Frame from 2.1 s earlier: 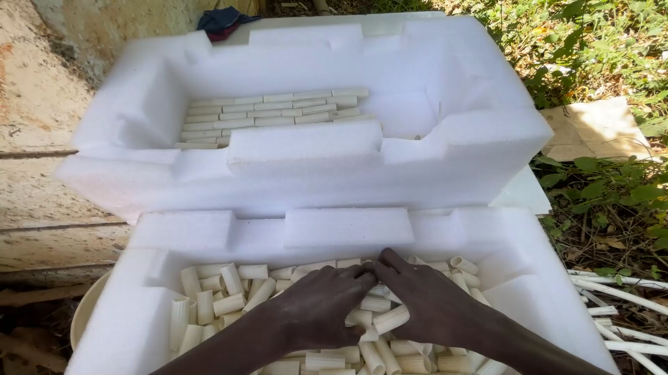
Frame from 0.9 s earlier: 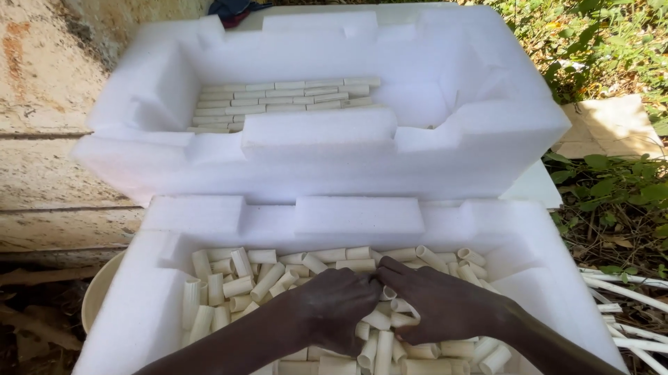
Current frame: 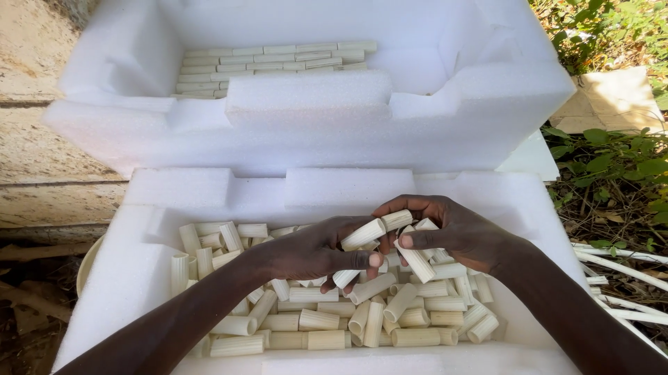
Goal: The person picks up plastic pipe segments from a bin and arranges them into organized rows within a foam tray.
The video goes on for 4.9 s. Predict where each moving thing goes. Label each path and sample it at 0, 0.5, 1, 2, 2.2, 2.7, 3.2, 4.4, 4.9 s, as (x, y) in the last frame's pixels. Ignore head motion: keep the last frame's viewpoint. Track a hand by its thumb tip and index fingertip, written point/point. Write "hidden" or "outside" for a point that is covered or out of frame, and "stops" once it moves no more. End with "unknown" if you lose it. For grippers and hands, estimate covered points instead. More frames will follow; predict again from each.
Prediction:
handful of white pipe segments: (358, 245) (347, 229) (337, 214) (320, 5) (311, 44) (316, 48) stops
handful of white pipe segments: (411, 240) (413, 218) (418, 236) (394, 22) (396, 33) (384, 42) (382, 42) (392, 49) (406, 42)
short white pipe segment: (415, 261) (389, 237) (374, 215) (361, 41) (361, 51) (357, 56) stops
left hand: (383, 263)/(396, 245) (388, 241)/(385, 239) (383, 209)/(383, 217) (332, 21)/(331, 23) (317, 56)/(324, 55) (321, 59)/(342, 48) (319, 66)/(344, 52) stops
right hand: (400, 241)/(376, 221) (402, 223)/(389, 195) (392, 219)/(391, 230) (370, 37)/(374, 34) (372, 45)/(374, 44) (369, 55)/(369, 49) (366, 53)/(367, 44) (373, 54)/(374, 56) (377, 51)/(382, 49)

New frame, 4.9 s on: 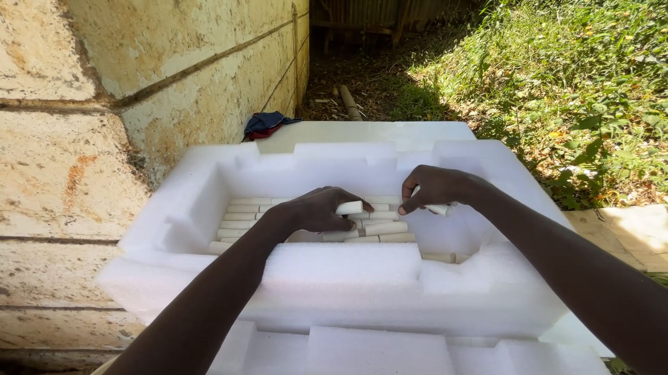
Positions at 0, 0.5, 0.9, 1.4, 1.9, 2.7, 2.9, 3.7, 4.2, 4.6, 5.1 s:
handful of white pipe segments: (431, 205) (455, 214) (456, 209) (446, 211) (444, 218) (438, 219) (436, 219) (434, 219) (433, 218) (434, 218) (441, 204)
right hand: (405, 213)/(409, 210) (431, 217)/(424, 209) (420, 208)/(418, 207) (423, 203)/(415, 196) (421, 211)/(416, 207) (411, 208)/(409, 208) (410, 207)/(409, 207) (404, 213)/(404, 209) (404, 213)/(404, 208) (404, 207)/(402, 206) (403, 176)/(408, 185)

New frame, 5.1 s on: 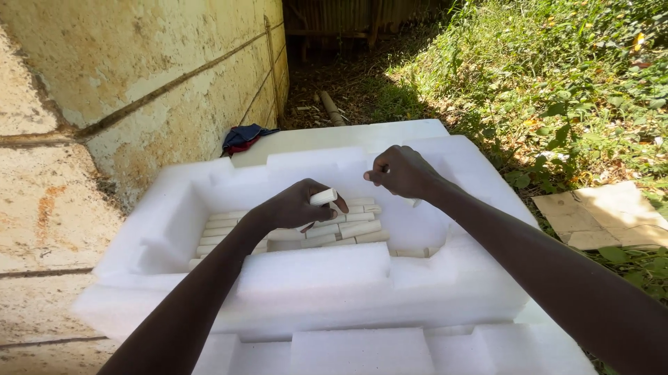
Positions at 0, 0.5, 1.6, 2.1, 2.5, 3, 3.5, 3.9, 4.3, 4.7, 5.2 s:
handful of white pipe segments: (324, 199) (391, 173) (368, 190) (371, 194) (371, 195) (372, 195) (369, 193) (369, 191) (376, 200) (375, 205) (377, 208)
handful of white pipe segments: (411, 199) (412, 157) (403, 195) (401, 197) (399, 199) (401, 186) (406, 199) (414, 206) (413, 213) (412, 213) (404, 203)
left hand: (331, 216)/(345, 209) (417, 183)/(405, 189) (367, 201)/(366, 190) (367, 205)/(365, 193) (365, 206)/(363, 194) (367, 205)/(365, 192) (364, 201)/(363, 189) (369, 203)/(366, 195) (374, 222)/(375, 222) (372, 219)/(372, 219) (373, 227)/(377, 222)
right hand: (373, 175)/(378, 184) (395, 123)/(393, 144) (397, 195)/(402, 194) (396, 197)/(398, 196) (398, 198)/(397, 195) (390, 182)/(397, 189) (400, 215)/(399, 207) (413, 228)/(412, 213) (415, 227)/(412, 219) (415, 226)/(411, 219) (407, 215)/(406, 210)

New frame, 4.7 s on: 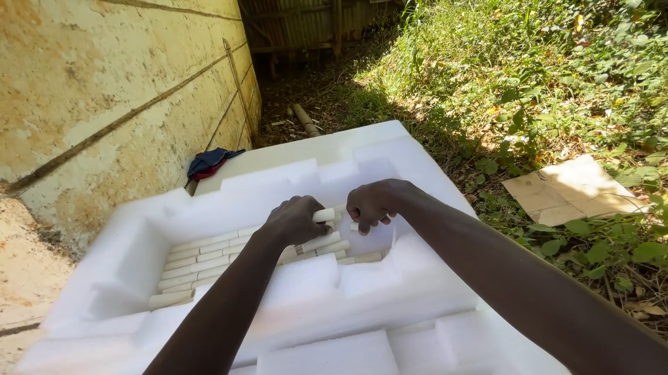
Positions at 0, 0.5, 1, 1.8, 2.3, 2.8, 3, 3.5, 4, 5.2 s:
handful of white pipe segments: (362, 218) (351, 209) (343, 207) (339, 213) (342, 195) (361, 214) (353, 210) (342, 214) (347, 208) (349, 204)
left hand: (321, 229)/(322, 229) (324, 236)/(329, 231) (312, 233)/(315, 229) (317, 243)/(315, 238) (317, 244)/(314, 239) (314, 244)/(312, 240) (315, 244)/(313, 239) (317, 245)/(314, 241) (315, 240)/(312, 236) (319, 226)/(329, 219)
right hand: (365, 230)/(363, 223) (354, 220)/(353, 216) (349, 221)/(346, 218) (342, 225)/(339, 225) (352, 203)/(337, 209) (372, 211)/(362, 211) (365, 209)/(356, 207) (351, 219)/(343, 219) (356, 218)/(352, 216) (356, 205)/(353, 202)

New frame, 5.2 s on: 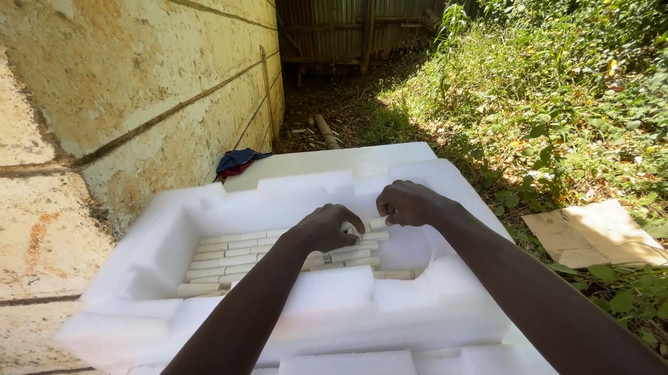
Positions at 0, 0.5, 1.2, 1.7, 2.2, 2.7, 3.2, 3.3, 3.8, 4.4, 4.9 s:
handful of white pipe segments: (350, 230) (349, 233) (336, 201) (331, 206) (338, 194) (350, 229) (349, 232) (349, 231) (350, 233) (349, 233) (340, 213)
short white pipe segment: hidden hidden (341, 193) (345, 188) (362, 189) (392, 214) (390, 213) (389, 216) (386, 218) (383, 221) hidden
left hand: (352, 238)/(361, 232) (351, 242)/(362, 233) (342, 165)/(349, 186) (337, 162)/(347, 186) (354, 196)/(352, 198) (353, 236)/(366, 226) (351, 239)/(364, 228) (351, 240)/(364, 228) (351, 242)/(364, 229) (354, 244)/(366, 231) (335, 167)/(362, 198)
right hand: (389, 221)/(386, 218) (387, 224)/(389, 221) (348, 209)/(341, 182) (352, 203)/(342, 176) (370, 197)/(352, 178) (397, 214)/(394, 205) (397, 213)/(394, 206) (398, 215)/(393, 208) (397, 214)/(391, 211) (392, 209)/(394, 217) (359, 203)/(355, 197)

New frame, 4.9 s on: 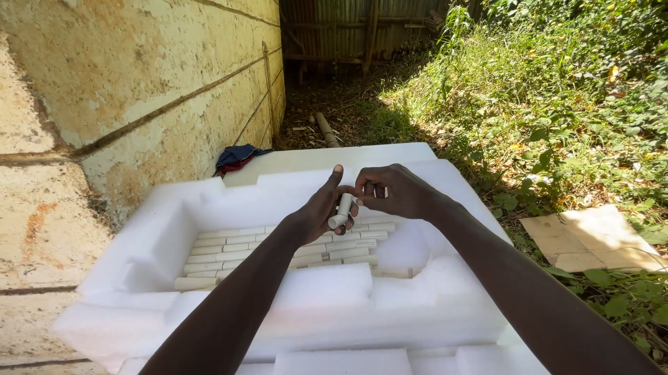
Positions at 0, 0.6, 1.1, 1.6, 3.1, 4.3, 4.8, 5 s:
handful of white pipe segments: (341, 211) (344, 193) (352, 233) (353, 238) (351, 235) (367, 213) (383, 217) (383, 219)
short white pipe segment: (340, 214) (345, 213) (378, 242) (379, 251) (375, 252) hidden hidden hidden
left hand: (338, 165)/(364, 196) (342, 197)/(356, 182) (362, 246)/(361, 244) (359, 259)/(361, 253) (355, 252)/(359, 248) (370, 227)/(375, 224) (386, 222)/(404, 210) (383, 224)/(403, 211)
right hand: (361, 201)/(357, 195) (351, 220)/(348, 215) (388, 250)/(386, 243) (386, 254)/(387, 246) (379, 231)/(379, 235) (410, 209)/(410, 202) (418, 211)/(417, 205) (415, 214)/(415, 207)

